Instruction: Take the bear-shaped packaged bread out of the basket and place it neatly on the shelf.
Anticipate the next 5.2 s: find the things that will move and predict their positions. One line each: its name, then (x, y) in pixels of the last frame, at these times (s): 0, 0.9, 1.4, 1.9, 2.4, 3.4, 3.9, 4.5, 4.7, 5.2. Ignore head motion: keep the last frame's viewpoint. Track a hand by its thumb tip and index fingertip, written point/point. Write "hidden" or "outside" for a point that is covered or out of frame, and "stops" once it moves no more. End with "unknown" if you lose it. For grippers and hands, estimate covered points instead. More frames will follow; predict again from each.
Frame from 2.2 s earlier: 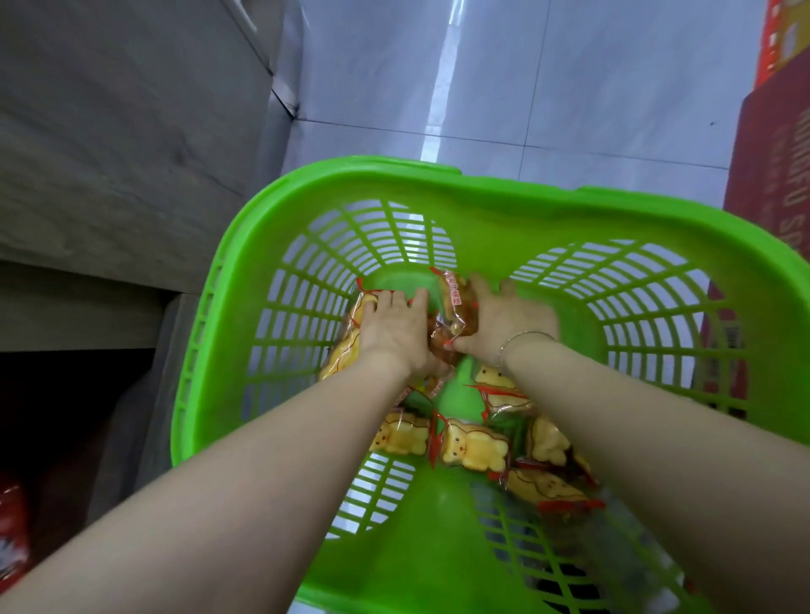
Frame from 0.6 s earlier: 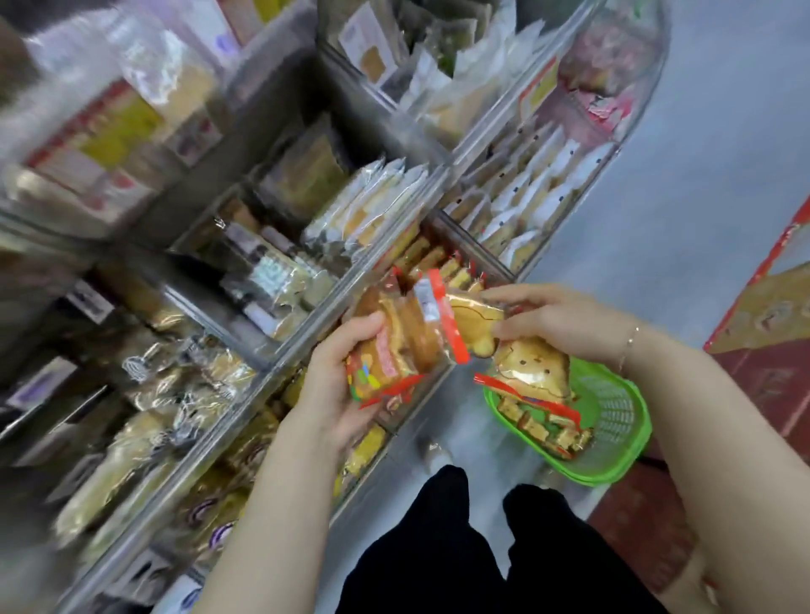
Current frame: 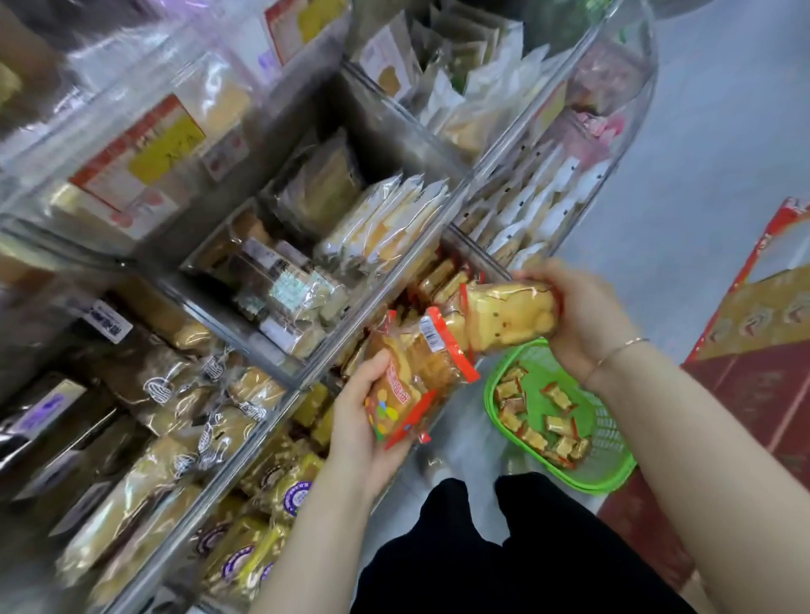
bear bread packet with colorful back: (395, 390) (409, 395) (413, 397) (412, 404) stops
bear bread packet with red edges: (438, 352) (416, 367) (408, 372) (425, 389) (425, 389) (425, 389) (419, 345) (415, 347) (412, 337) (414, 334)
bunch of bear bread packets: (506, 315) (485, 359) (424, 341) (381, 327) (390, 318) (391, 321) stops
right hand: (517, 272)/(510, 280) (459, 367)/(430, 354) unknown

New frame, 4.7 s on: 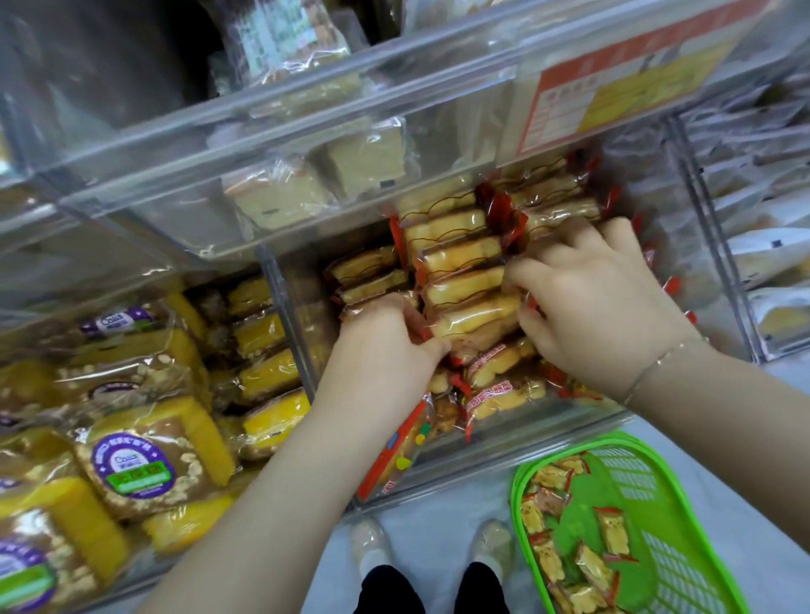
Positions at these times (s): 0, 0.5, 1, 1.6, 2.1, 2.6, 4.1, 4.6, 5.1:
bear bread packet with colorful back: (397, 449) (397, 449) (397, 449) (397, 449) (397, 449) (397, 449) (496, 344) (491, 352) (500, 342)
left hand: (456, 331)/(430, 321) (467, 320)/(434, 287) (464, 249)/(424, 276) (430, 243)/(394, 273) (443, 234)/(396, 232) (449, 257)/(403, 246) (468, 394)/(441, 258) (479, 371)/(457, 345) (498, 366)/(441, 318)
right hand: (535, 310)/(529, 291) (531, 317)/(496, 255) (538, 308)/(505, 245) (525, 323)/(529, 272) (510, 331)/(508, 233) (511, 308)/(489, 222) (529, 370)/(535, 275) (552, 352)/(528, 329) (559, 344)/(535, 290)

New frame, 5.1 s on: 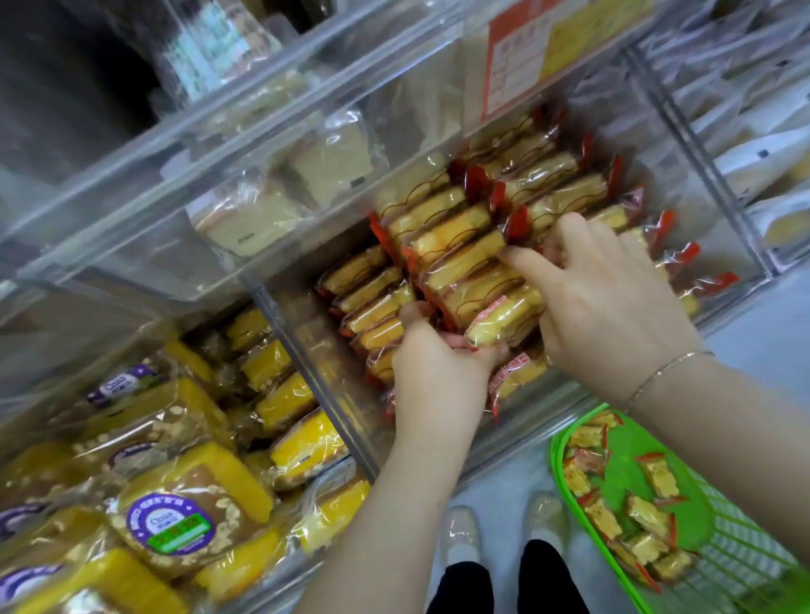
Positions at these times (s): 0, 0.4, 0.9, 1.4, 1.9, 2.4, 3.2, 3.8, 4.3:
bunch of bear bread packets: hidden hidden hidden (628, 471) (589, 460) (593, 460) (620, 481) outside (538, 437)
bunch of bear bread packets: hidden hidden hidden (674, 542) (674, 542) (650, 516) (689, 509) hidden hidden
left hand: (510, 341)/(442, 306) (511, 336)/(454, 326) (646, 362)/(629, 360) (610, 495)/(615, 495) (585, 485)/(597, 475) (597, 482)/(611, 464) (635, 491)/(630, 469) outside (561, 336)/(518, 347)
right hand: (565, 304)/(529, 256) (533, 295)/(525, 241) outside (708, 584)/(709, 581) (670, 551)/(688, 529) (642, 530)/(667, 502) (657, 514)/(685, 500) unknown

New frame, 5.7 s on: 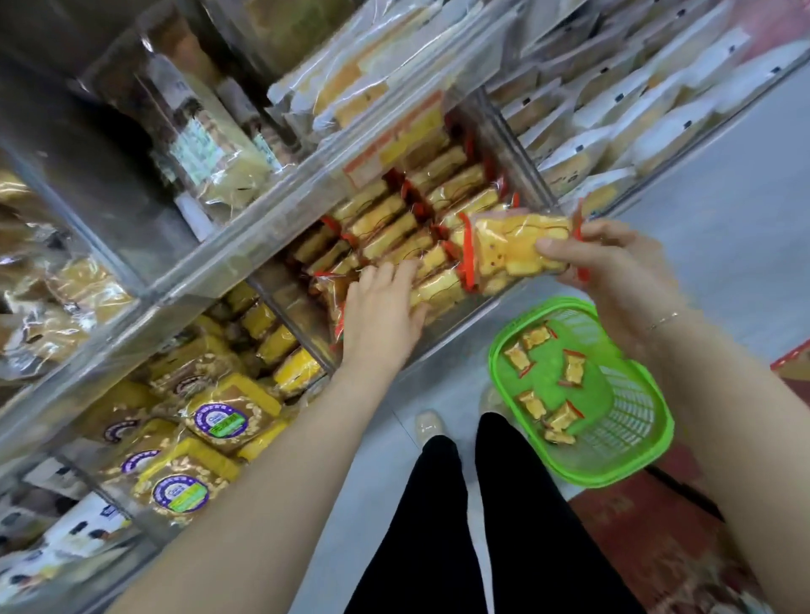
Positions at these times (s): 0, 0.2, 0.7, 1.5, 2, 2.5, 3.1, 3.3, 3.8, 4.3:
bunch of bear bread packets: (361, 294) (357, 291) (367, 311) (381, 325) stops
bunch of bear bread packets: (516, 247) (483, 260) (444, 306) (442, 296) (448, 298) stops
left hand: (425, 306)/(416, 266) (433, 301)/(419, 274) (430, 304)/(413, 279) (431, 324)/(411, 320) (441, 320)/(413, 312) (403, 284)/(394, 265) (361, 221)/(347, 237) (350, 220)/(358, 242) (349, 219)/(354, 220) (351, 200)/(328, 191)
right hand: (536, 244)/(567, 233) (497, 275)/(520, 238) (458, 307)/(436, 289) (440, 292)/(450, 277) (457, 290)/(440, 270) (430, 258)/(422, 251) (389, 228)/(372, 213) (403, 243)/(402, 239) (374, 225)/(356, 191) (371, 200)/(352, 166)

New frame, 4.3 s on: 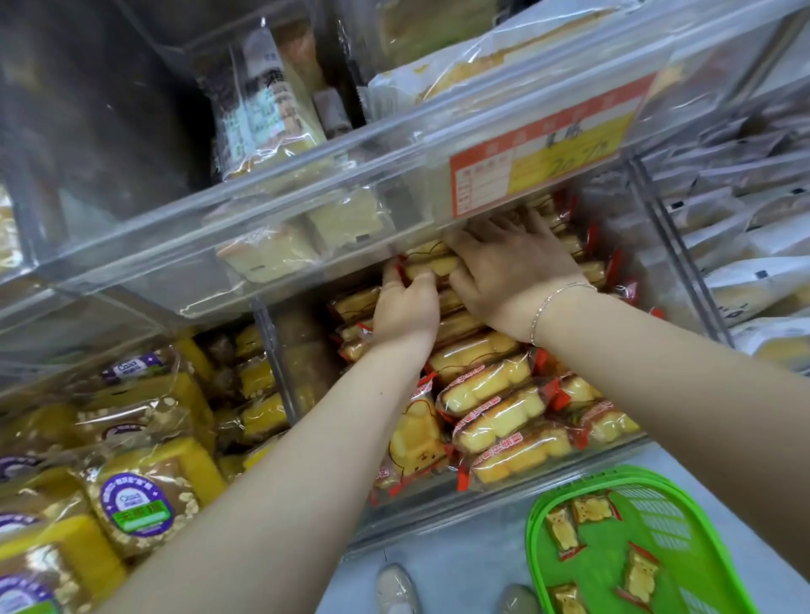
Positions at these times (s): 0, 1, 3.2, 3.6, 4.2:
bunch of bear bread packets: (415, 439) (415, 426) (193, 423) (162, 417) (361, 397)
left hand: (424, 262)/(399, 248) (432, 427)/(421, 362) (88, 479)/(248, 372) (116, 457)/(251, 407) (343, 431)/(354, 381)
right hand: (449, 267)/(437, 225) (571, 383)/(543, 336) unknown

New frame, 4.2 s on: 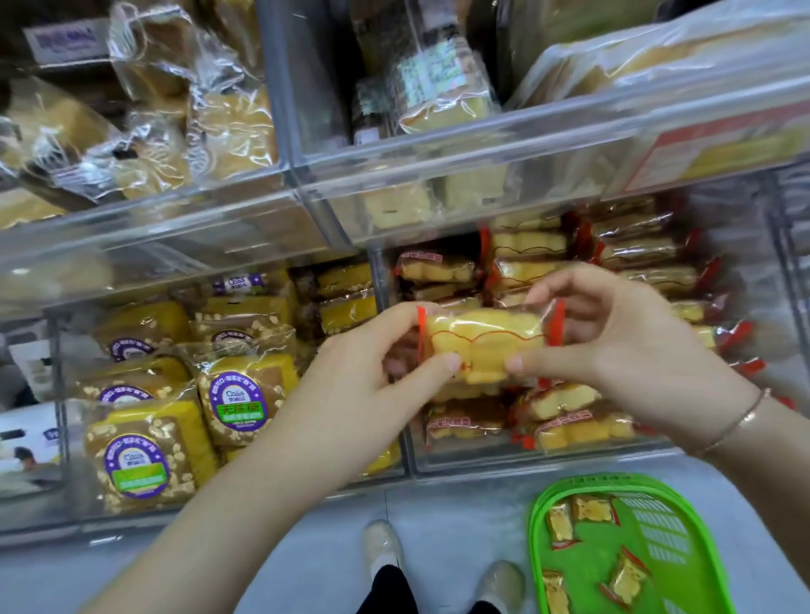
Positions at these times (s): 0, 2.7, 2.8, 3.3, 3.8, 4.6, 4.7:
bunch of bear bread packets: (487, 342) (478, 289) stops
bunch of bear bread packets: hidden hidden hidden outside (564, 611) (568, 546) (565, 548)
left hand: (466, 368)/(473, 329) (511, 318)/(507, 312) (675, 367)/(689, 370) (604, 572)/(604, 573) (563, 591)/(573, 586) (551, 531)/(567, 527) (550, 530)/(578, 530)
right hand: (497, 379)/(516, 311) (542, 362)/(516, 350) outside/(788, 408) outside outside outside outside

